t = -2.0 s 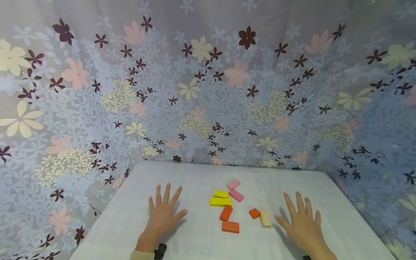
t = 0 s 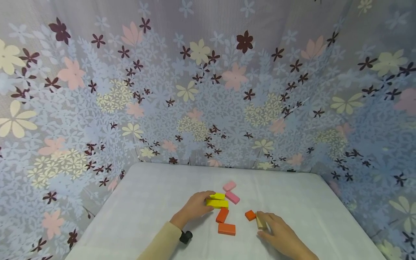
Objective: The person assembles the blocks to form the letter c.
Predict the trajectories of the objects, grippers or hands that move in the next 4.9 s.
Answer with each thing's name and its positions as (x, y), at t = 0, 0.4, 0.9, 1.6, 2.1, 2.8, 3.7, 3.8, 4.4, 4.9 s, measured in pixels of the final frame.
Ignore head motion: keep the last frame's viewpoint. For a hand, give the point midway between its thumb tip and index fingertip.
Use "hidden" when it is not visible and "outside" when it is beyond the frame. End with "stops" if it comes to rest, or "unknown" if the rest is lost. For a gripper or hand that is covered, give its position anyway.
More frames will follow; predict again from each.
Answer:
long yellow block: (218, 204) (218, 204) (216, 205) (202, 207) (194, 210) (194, 215) stops
left hand: (220, 200) (220, 203) (218, 205) (203, 210) (196, 213) (197, 215) (200, 211) stops

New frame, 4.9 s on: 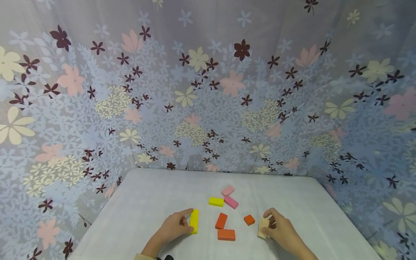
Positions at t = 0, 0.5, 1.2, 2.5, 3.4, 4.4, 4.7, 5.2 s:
natural wood block: (263, 228) (258, 214) (233, 203) (204, 201) (200, 203) stops
right hand: (267, 222) (258, 209) (235, 197) (208, 195) (204, 197) (204, 198) (205, 196) (217, 189)

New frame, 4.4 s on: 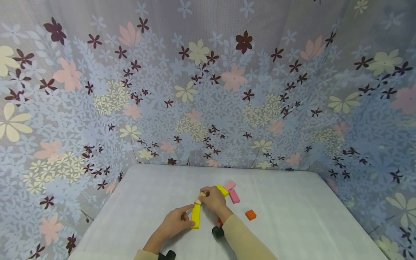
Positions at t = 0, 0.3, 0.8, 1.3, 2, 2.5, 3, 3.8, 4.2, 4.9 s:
short yellow block: (222, 190) (222, 190) (220, 191) (219, 192) (219, 192) (219, 193) (220, 192) (214, 194) (212, 192) (211, 191)
right hand: (205, 193) (206, 192) (218, 185) (224, 187) (224, 190) (224, 190) (225, 189) (221, 191) (218, 191) (216, 191)

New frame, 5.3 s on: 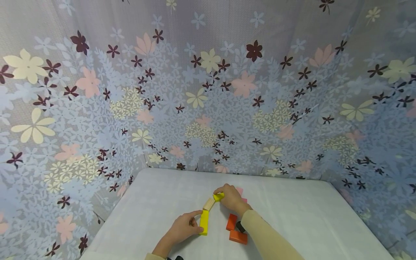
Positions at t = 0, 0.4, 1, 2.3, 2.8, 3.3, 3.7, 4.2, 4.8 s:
dark pink block: (244, 201) (244, 201) (244, 201) (243, 207) (242, 209) (241, 209) (240, 207) (237, 203) (235, 198)
right hand: (224, 197) (224, 196) (230, 190) (245, 200) (244, 202) (244, 200) (244, 197) (244, 195) (244, 192)

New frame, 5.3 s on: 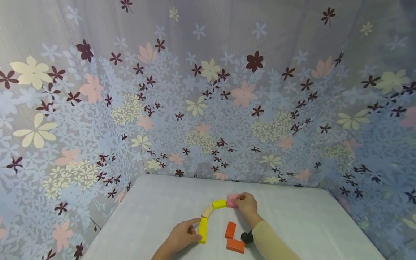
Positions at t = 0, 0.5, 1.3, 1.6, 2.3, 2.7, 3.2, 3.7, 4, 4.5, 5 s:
light pink block: (233, 197) (233, 197) (233, 197) (233, 197) (233, 197) (233, 197) (235, 196) (238, 196) (239, 196) (241, 196) (243, 196)
right hand: (239, 198) (237, 201) (237, 201) (239, 201) (247, 195) (243, 193) (244, 196) (247, 196) stops

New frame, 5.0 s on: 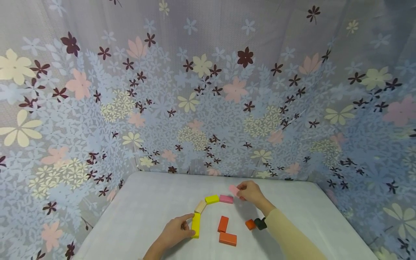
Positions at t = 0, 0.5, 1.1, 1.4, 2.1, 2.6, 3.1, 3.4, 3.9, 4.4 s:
light pink block: (235, 191) (231, 198) (221, 216) (215, 225) (206, 241) (204, 245) stops
right hand: (241, 191) (235, 194) (225, 212) (219, 220) (209, 237) (208, 243) (206, 242) (205, 242) (208, 238) (214, 227)

